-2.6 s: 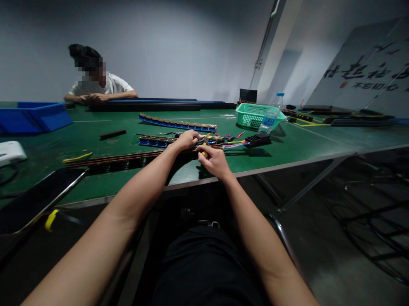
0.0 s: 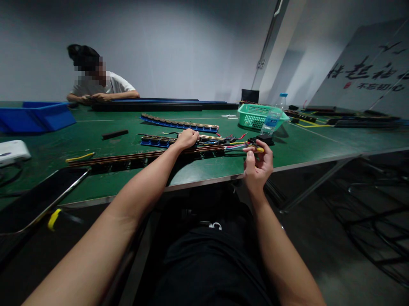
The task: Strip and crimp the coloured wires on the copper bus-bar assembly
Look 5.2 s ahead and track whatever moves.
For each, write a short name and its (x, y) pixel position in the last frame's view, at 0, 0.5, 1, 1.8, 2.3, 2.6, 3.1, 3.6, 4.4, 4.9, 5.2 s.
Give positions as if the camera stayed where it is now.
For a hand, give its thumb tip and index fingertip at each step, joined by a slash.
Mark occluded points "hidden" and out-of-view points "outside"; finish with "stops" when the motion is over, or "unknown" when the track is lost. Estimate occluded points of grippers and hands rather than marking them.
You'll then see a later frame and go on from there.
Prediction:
yellow-handled pliers: (254, 150) (253, 147) (234, 154) (238, 160) (223, 147) (218, 144) (216, 153) (251, 144) (234, 145) (255, 151) (251, 151)
right hand: (250, 153)/(257, 140) (256, 147)/(259, 136) (228, 163)/(222, 158) (232, 160)/(232, 154) (221, 141)/(217, 141) (214, 138)/(211, 139) (206, 149)/(205, 150) (265, 135)/(257, 131) (227, 142)/(226, 144) (275, 147)/(266, 143) (262, 149)/(261, 142)

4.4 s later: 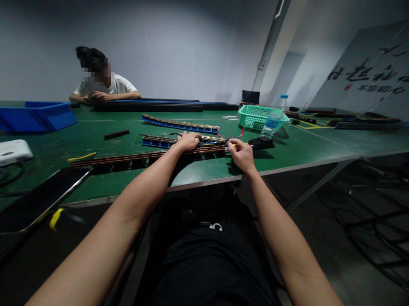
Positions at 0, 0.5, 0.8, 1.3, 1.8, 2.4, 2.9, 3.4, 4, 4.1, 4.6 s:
yellow-handled pliers: (235, 146) (257, 152) (253, 152) (250, 152) (231, 153) (241, 157) (242, 161) (224, 155) (218, 143) (217, 144) (216, 145)
black connector with coloured wires: (258, 144) (258, 144) (258, 144) (258, 144) (259, 133) (259, 142) (258, 146) stops
right hand: (229, 143)/(228, 145) (277, 148)/(267, 144) (264, 150)/(263, 143) (245, 154)/(250, 147) (220, 164)/(218, 159) (243, 140)/(237, 148) (249, 141)/(243, 148) (227, 150)/(219, 147) (219, 128)/(213, 139) (209, 138)/(206, 146) (220, 131)/(214, 139)

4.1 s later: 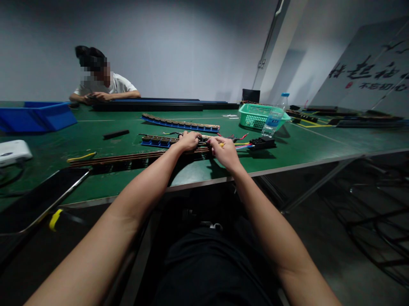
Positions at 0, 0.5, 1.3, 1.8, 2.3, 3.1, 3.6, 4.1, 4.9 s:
yellow-handled pliers: (217, 144) (216, 144) (226, 136) (225, 136) (203, 149) (249, 134) (242, 140) (246, 146) (255, 159)
right hand: (209, 137)/(206, 145) (220, 130)/(215, 138) (228, 120)/(219, 129) (222, 122)/(217, 134) (197, 150)/(198, 151) (257, 116)/(247, 126) (241, 131)/(237, 137) unknown

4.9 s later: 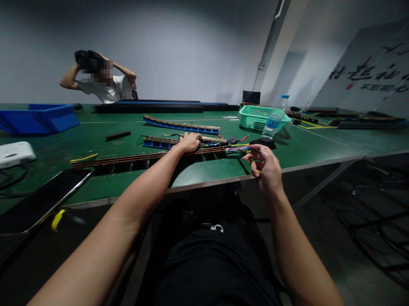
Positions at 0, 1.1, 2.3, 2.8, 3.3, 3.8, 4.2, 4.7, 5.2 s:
yellow-handled pliers: (256, 161) hidden (236, 161) (218, 153) (213, 154) (229, 139) (224, 134) stops

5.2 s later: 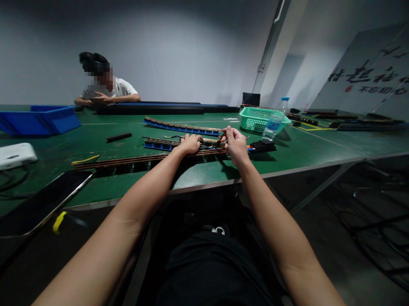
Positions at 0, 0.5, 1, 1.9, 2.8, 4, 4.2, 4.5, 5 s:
yellow-handled pliers: (224, 137) (209, 151) (256, 137) (252, 145) (251, 155) (236, 157) (236, 160) (244, 161) (247, 163)
black connector with coloured wires: (258, 147) (258, 147) (258, 147) (258, 147) (258, 147) (261, 136) (261, 144) (262, 145) (259, 148)
right hand: (227, 123)/(223, 132) (204, 154)/(202, 151) (271, 126)/(261, 126) (260, 137)/(255, 134) (248, 157)/(253, 149) (236, 163)/(228, 156) (229, 163)/(229, 158) (245, 146)/(242, 152) (248, 148)/(246, 153)

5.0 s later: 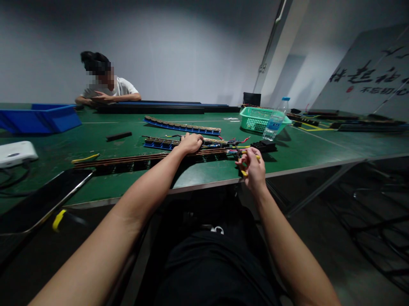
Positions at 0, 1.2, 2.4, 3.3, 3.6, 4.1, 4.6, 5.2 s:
yellow-handled pliers: (246, 162) (248, 148) (227, 147) (221, 144) (222, 137) (220, 138) (213, 151) (266, 151)
right hand: (248, 148)/(246, 153) (260, 133)/(251, 135) (230, 142)/(226, 135) (218, 144)/(216, 141) (222, 132)/(219, 130) (225, 126)/(219, 131) (208, 155)/(206, 149) (279, 145)/(276, 138)

